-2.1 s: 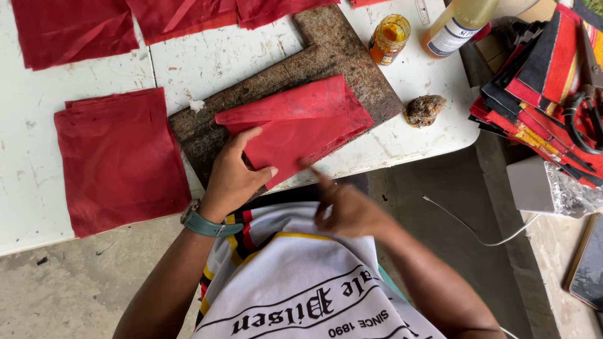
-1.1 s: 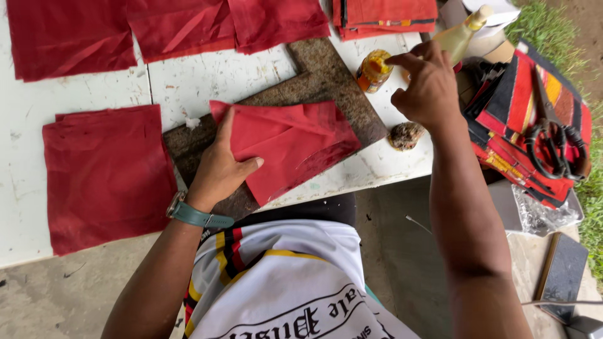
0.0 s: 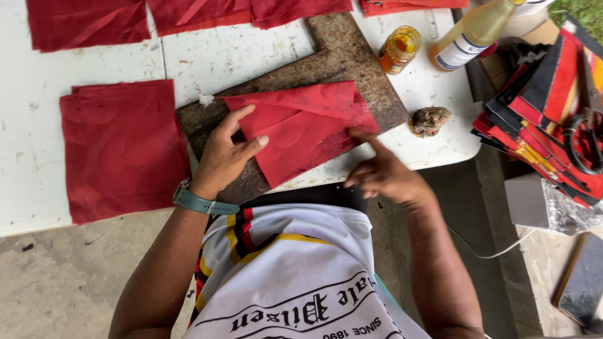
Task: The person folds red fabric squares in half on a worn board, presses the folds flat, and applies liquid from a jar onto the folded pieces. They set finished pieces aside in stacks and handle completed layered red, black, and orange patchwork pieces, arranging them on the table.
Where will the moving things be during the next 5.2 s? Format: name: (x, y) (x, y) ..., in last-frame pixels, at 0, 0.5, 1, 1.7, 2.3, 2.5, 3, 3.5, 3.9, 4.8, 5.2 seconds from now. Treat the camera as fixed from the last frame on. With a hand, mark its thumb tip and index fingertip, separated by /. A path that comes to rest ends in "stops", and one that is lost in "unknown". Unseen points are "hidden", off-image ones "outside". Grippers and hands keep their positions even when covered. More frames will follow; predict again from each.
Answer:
red fabric square with glued edges: (301, 127) (304, 126) (305, 123) (305, 123) (303, 127) (305, 125) (312, 125) (300, 118) stops
left hand: (266, 139)/(252, 107) (260, 133)/(249, 106) (258, 128)/(248, 103) (259, 127)/(250, 104) (262, 132)/(248, 105) (273, 129)/(269, 91) (302, 75)/(295, 17) (266, 57)/(246, 5) (274, 91)/(247, 82) (283, 88)/(262, 63) (276, 94)/(259, 42)
right hand: (354, 194)/(342, 132) (314, 213)/(302, 162) (297, 204)/(280, 173) (308, 208)/(285, 172) (375, 156)/(373, 130) (420, 70)/(427, 52) (415, 66)/(420, 52) (388, 182)/(377, 126) (327, 212)/(313, 155) (356, 177)/(341, 144) (428, 72)/(423, 43)

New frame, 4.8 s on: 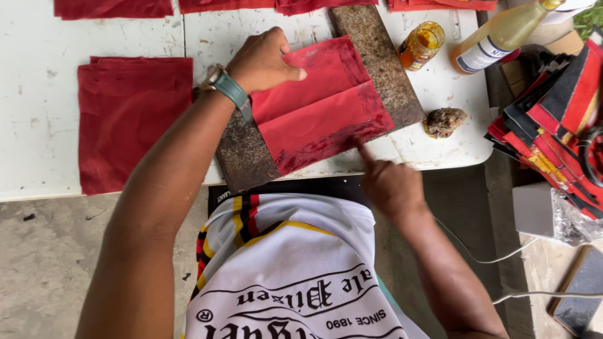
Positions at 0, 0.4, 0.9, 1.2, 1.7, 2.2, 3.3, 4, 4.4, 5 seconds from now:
red fabric square with glued edges: (318, 105) (317, 106) (318, 111) (318, 111) (318, 108) (318, 107) outside (312, 71) (323, 93) (328, 96)
left hand: (300, 78)/(281, 51) (293, 83)/(280, 29) (291, 89)/(277, 35) (291, 89)/(278, 36) (290, 89)/(279, 32) (280, 97)/(289, 32) outside (289, 110)/(268, 79) (306, 141)/(284, 98) (307, 154)/(303, 117)
right hand: (365, 173)/(353, 139) (450, 73)/(447, 42) (445, 65)/(419, 50) (455, 87)/(441, 65) (350, 195)/(333, 140) (359, 183)/(350, 143) (438, 49)/outside (371, 108)/(371, 53) (395, 132)/(383, 90) (448, 60)/(421, 40)

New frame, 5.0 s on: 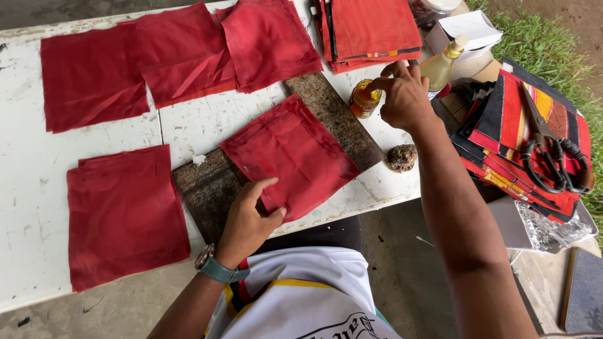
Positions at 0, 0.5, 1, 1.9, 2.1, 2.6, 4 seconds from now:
red fabric square with glued edges: (292, 155) (289, 175) (336, 110) (289, 151) stops
left hand: (283, 210)/(273, 178) (281, 222)/(268, 167) (331, 141)/(319, 70) (274, 204)/(264, 157) (275, 203)/(263, 156) (278, 192)/(253, 143) (272, 184)/(246, 146)
right hand: (393, 104)/(367, 92) (410, 115)/(381, 99) (418, 125)/(432, 82) (360, 221)/(352, 172) (328, 252)/(306, 197) (339, 230)/(328, 183) (377, 219)/(359, 153)

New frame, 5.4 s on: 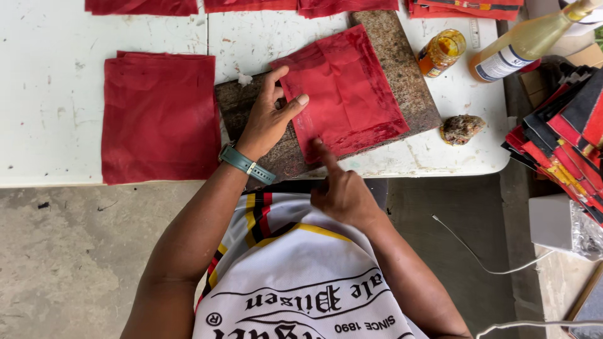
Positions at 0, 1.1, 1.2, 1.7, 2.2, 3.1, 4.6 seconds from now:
right hand: (318, 197)/(316, 144) (374, 175)/(369, 136) (401, 156)/(391, 118) (367, 183)/(362, 128) (419, 120)/(426, 104) (397, 163)/(392, 134) (420, 154)/(401, 131)

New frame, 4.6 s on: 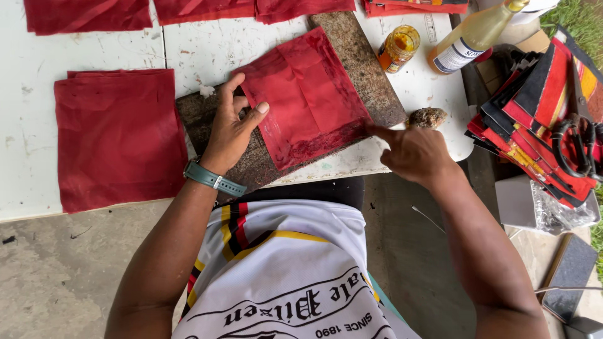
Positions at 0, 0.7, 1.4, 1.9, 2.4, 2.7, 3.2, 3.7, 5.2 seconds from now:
red fabric square with glued edges: (303, 98) (304, 96) (314, 92) (320, 94) outside outside outside outside outside
left hand: (265, 108)/(242, 77) (277, 113)/(248, 71) (296, 112)/(286, 66) (318, 104)/(314, 36) outside outside outside outside (105, 164)/(70, 163)
right hand: (389, 149)/(370, 128) (310, 202)/(295, 154) (379, 154)/(398, 108) (388, 143)/(434, 97) (401, 144)/(454, 102) (408, 145)/(461, 103) (413, 160)/(454, 120) (412, 163)/(445, 123) (394, 142)/(429, 102)

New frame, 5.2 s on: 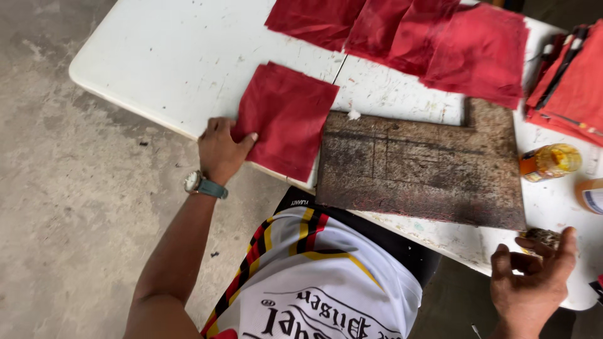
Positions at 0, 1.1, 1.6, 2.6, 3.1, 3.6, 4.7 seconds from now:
stack of dark red fabric squares: (285, 120) outside outside (321, 5) (319, 4) (319, 4) hidden
left hand: (252, 134)/(232, 121) outside outside (310, 0)/outside (309, 18)/(287, 8) outside (533, 204)/(562, 144)
right hand: (503, 252)/(569, 236) (481, 241)/(539, 217) (503, 248)/(562, 231) (489, 260)/(539, 232) (482, 257)/(532, 228) (479, 255)/(537, 229) outside

